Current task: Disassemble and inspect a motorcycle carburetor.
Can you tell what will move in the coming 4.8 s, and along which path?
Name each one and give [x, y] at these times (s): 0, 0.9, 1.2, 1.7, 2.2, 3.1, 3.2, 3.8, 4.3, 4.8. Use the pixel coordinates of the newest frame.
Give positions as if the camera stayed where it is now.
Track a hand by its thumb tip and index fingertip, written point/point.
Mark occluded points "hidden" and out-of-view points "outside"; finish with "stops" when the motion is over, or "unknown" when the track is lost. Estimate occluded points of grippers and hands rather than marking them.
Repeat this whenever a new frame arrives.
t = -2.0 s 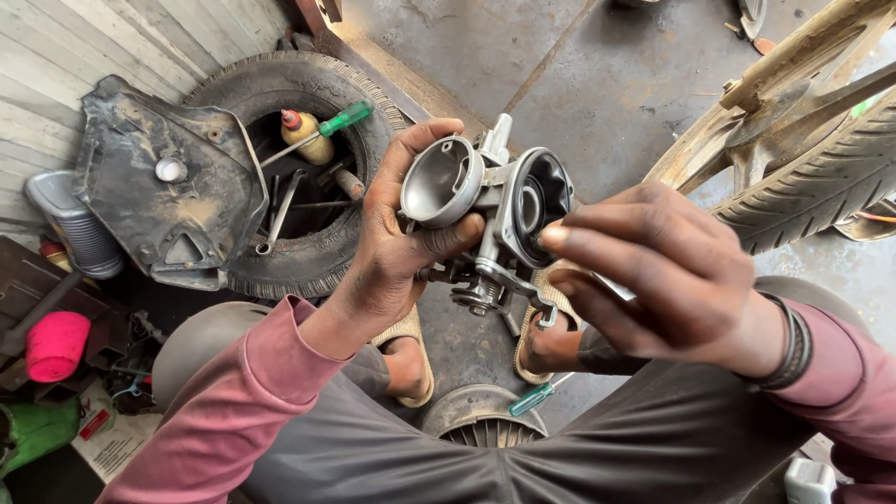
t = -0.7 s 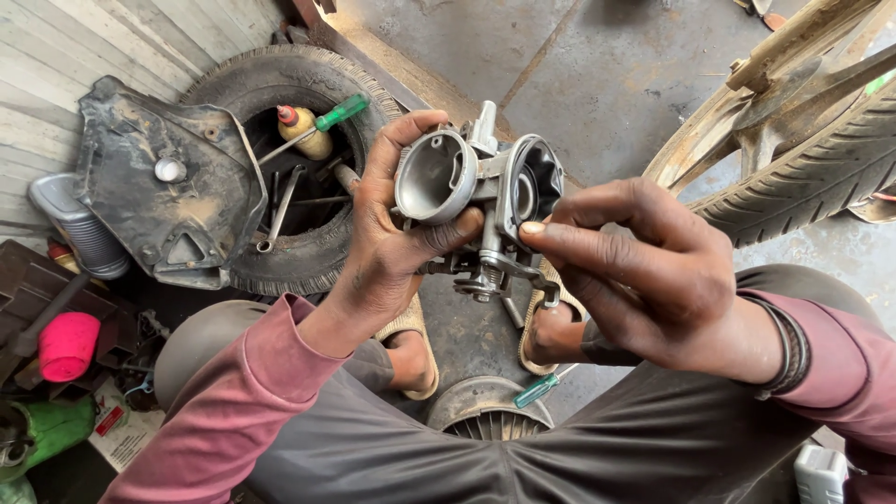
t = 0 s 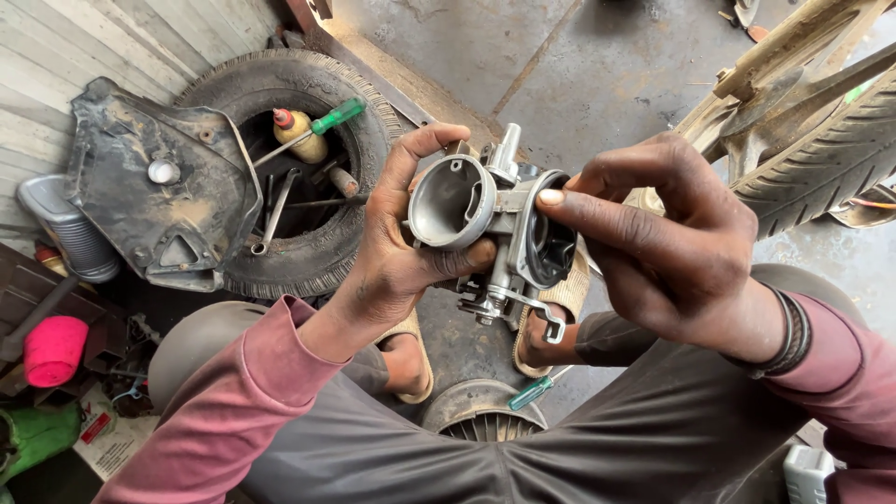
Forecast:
metal carburetor body: [493, 227] [490, 225] [490, 224] [489, 225] [485, 218] [481, 212] [482, 212] [481, 209] [450, 196] [449, 193]
left hand: [491, 256]/[461, 132] [474, 241]/[465, 133] [477, 241]/[465, 135] [479, 249]/[464, 136] [482, 238]/[463, 137] [475, 232]/[446, 128] [476, 232]/[445, 126] [471, 222]/[450, 123] [403, 186]/[425, 116] [407, 181]/[427, 116]
right hand: [601, 211]/[553, 190] [577, 197]/[570, 163] [580, 195]/[557, 165] [581, 201]/[541, 172] [532, 257]/[538, 171] [533, 268]/[542, 162] [531, 261]/[545, 155] [534, 254]/[549, 137] [600, 206]/[549, 161] [587, 218]/[531, 196]

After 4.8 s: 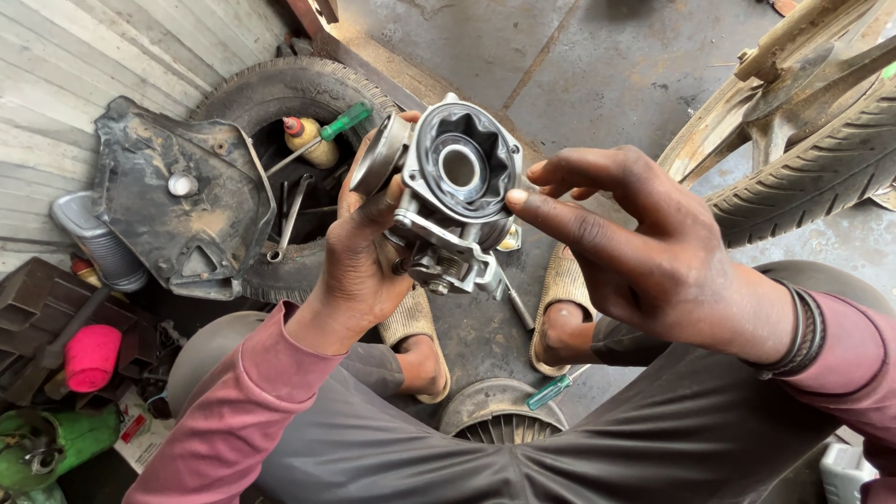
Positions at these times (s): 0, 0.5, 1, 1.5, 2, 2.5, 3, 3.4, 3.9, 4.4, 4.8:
metal carburetor body: [441, 193] [450, 191] [456, 194] [450, 182] [378, 147] [162, 272] [135, 298] [129, 315] [130, 334] [147, 334] [129, 341]
round metal carburetor cap: [511, 239] [511, 239] [511, 239] [511, 239] [511, 239] [511, 239] [511, 239] [499, 225] [508, 215] stops
left hand: [395, 183]/[418, 117] [406, 188]/[416, 117] [415, 188]/[423, 121] [396, 178]/[417, 121] [325, 162]/[349, 153] [120, 327]/[188, 260] [127, 329]/[190, 274] [105, 340]/[184, 276] [200, 297]/[248, 249] [224, 263]/[272, 226] [164, 336]/[204, 306]
right hand: [579, 214]/[517, 194] [533, 236]/[521, 187] [534, 212]/[513, 188] [544, 216]/[525, 189] [552, 184]/[534, 134] [566, 229]/[555, 214] [508, 251]/[511, 205] [512, 222]/[527, 201] [532, 223]/[539, 215] [523, 230]/[531, 205] [503, 237]/[513, 201]

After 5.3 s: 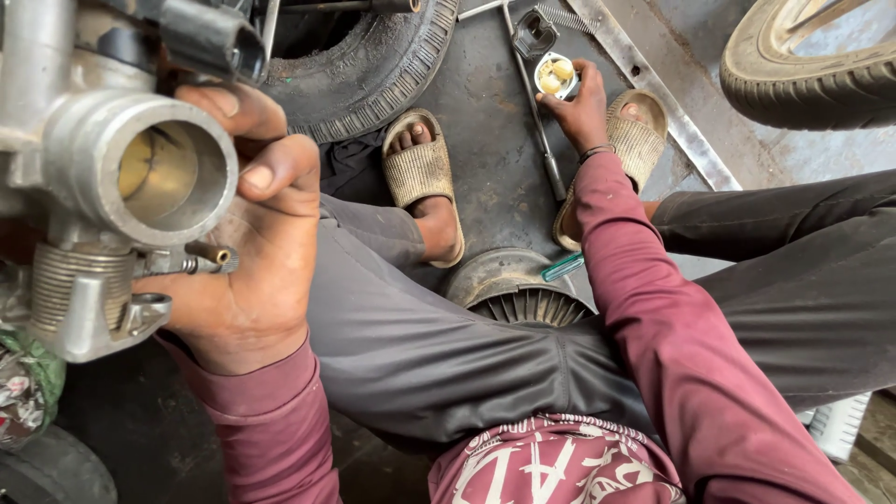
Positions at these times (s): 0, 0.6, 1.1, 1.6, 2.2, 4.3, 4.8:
metal carburetor body: [98, 168] [130, 205] [172, 217] [120, 206] [98, 187] [136, 145] [203, 71]
round metal carburetor cap: [556, 77] [541, 47] [524, 27] [521, 23] [559, 7] hidden hidden
long coil spring: [563, 18] [563, 18] [563, 18] [563, 18] [563, 18] [563, 18] [602, 17]
yellow carburetor float: [556, 74] [541, 42] [524, 32] [507, 21] [533, 28] stops
left hand: [124, 219]/[172, 187] [109, 266]/[149, 234] [113, 303]/[147, 273] [88, 182]/[144, 138] [80, 178]/[138, 139] [132, 130]/[150, 78] [153, 138]/[220, 103]
right hand: [540, 96]/[573, 66] [526, 53]/[534, 54] [528, 5]/[539, 23] [524, 3]/[527, 20] outside/[558, 3] [621, 3]/outside unknown

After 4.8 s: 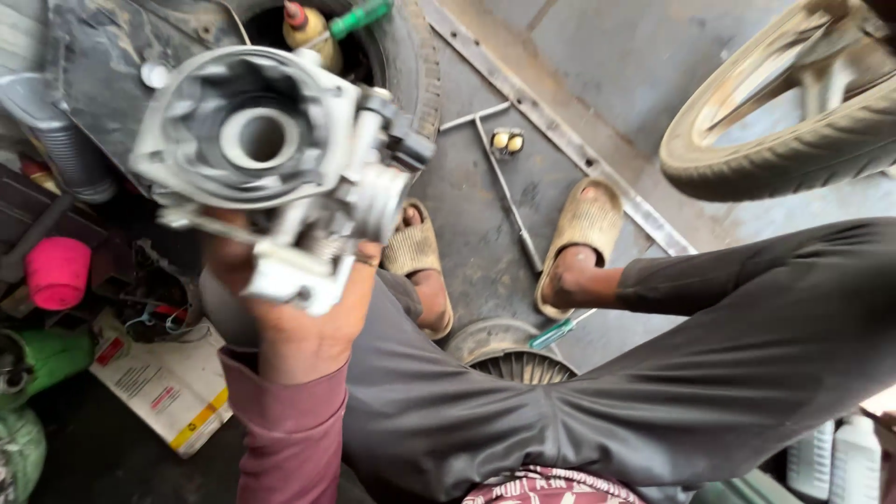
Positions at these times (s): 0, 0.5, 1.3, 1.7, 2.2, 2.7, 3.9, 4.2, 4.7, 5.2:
metal carburetor body: [280, 168] [421, 202] [504, 231] [495, 216] [491, 198] [495, 198] [513, 209] [521, 218] [534, 241] [555, 267]
round metal carburetor cap: hidden hidden [697, 240] [665, 164] [787, 7] [731, 44] [660, 122] [616, 152] [622, 207] [599, 249]
long coil spring: [558, 112] [757, 136] [592, 180] [549, 163] [568, 90] [583, 99] [585, 144] [580, 160] [583, 195] hidden
left hand: [237, 214]/[287, 190] [328, 197]/[394, 153] [453, 212]/[478, 140] [446, 195]/[473, 166] [424, 178]/[456, 146] [434, 179]/[466, 153] [467, 188]/[483, 149] [473, 194]/[494, 155] [481, 203]/[515, 191] [515, 215]/[569, 221]

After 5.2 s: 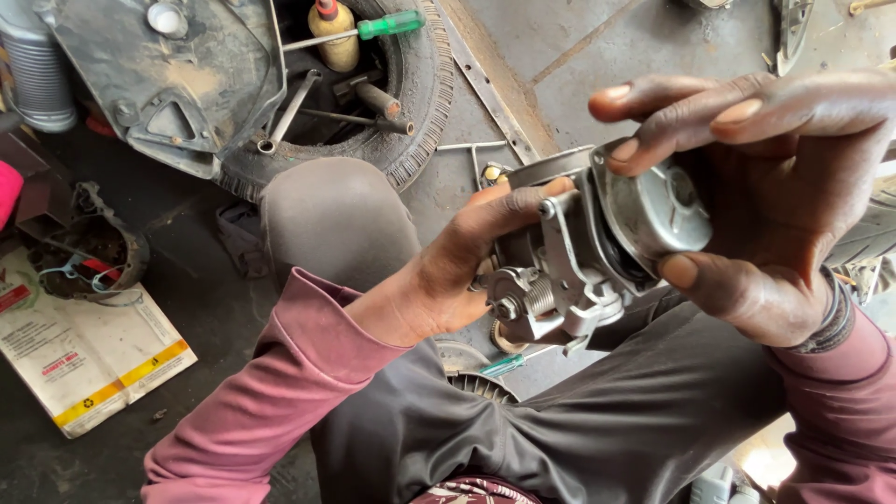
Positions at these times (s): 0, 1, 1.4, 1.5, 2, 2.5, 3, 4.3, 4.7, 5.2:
metal carburetor body: [574, 245] [556, 240] [551, 237] [554, 240] [535, 211] [532, 220] [526, 229] [504, 213] [512, 228] [512, 214]
round metal carburetor cap: [655, 207] [627, 213] [619, 210] [622, 212] [607, 172] [610, 196] [623, 241] [587, 232] [562, 181] [582, 146]
left hand: [551, 186]/[590, 207] [534, 182]/[587, 180] [529, 179]/[582, 178] [530, 182]/[583, 179] [508, 163]/[554, 159] [522, 189]/[530, 130] [548, 248]/[509, 117] [536, 264]/[463, 126] [492, 179]/[530, 164] [475, 172]/[529, 169]
right hand: [663, 255]/[716, 112] [629, 253]/[665, 167] [624, 243]/[652, 170] [628, 248]/[648, 180] [628, 255]/[651, 124] [638, 271]/[696, 112] [644, 298]/[727, 205] [619, 262]/[627, 237] [559, 296]/[574, 155] [573, 287]/[591, 109]

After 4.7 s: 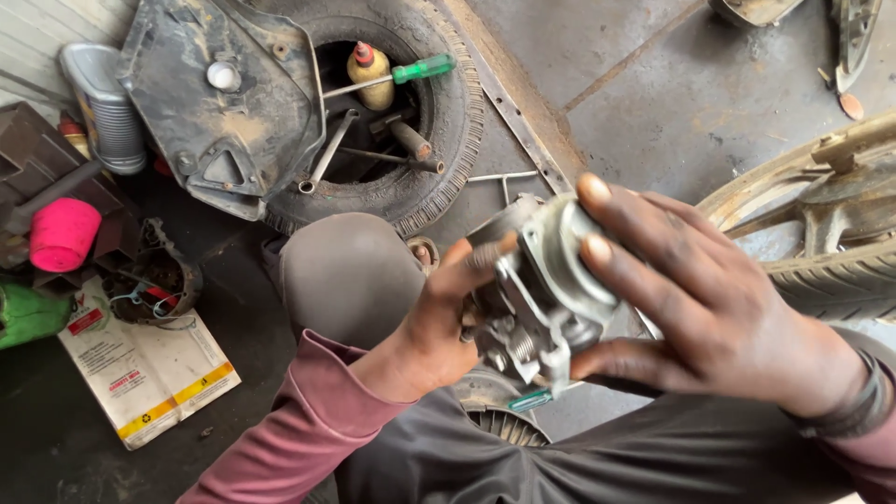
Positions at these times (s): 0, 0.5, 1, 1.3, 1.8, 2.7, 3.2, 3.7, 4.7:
metal carburetor body: [529, 291] [530, 272] [536, 276] [538, 276] [538, 280] [537, 285] [530, 278] [522, 283] [521, 353]
round metal carburetor cap: [577, 255] [596, 225] [586, 230] [584, 229] [584, 233] [585, 247] [605, 255] [602, 279] [590, 394]
left hand: [507, 248]/[549, 223] [493, 234]/[549, 224] [495, 232]/[556, 224] [498, 229]/[564, 223] [498, 232]/[557, 225] [507, 233]/[559, 224] [535, 270]/[530, 218] [548, 299]/[504, 211] [538, 363]/[537, 271]
right hand: [575, 365]/[586, 237] [588, 360]/[601, 197] [577, 369]/[583, 212] [572, 371]/[582, 210] [571, 365]/[588, 208] [572, 359]/[594, 232] [628, 307]/[641, 259] [617, 315]/[613, 278] [635, 402]/[571, 353]

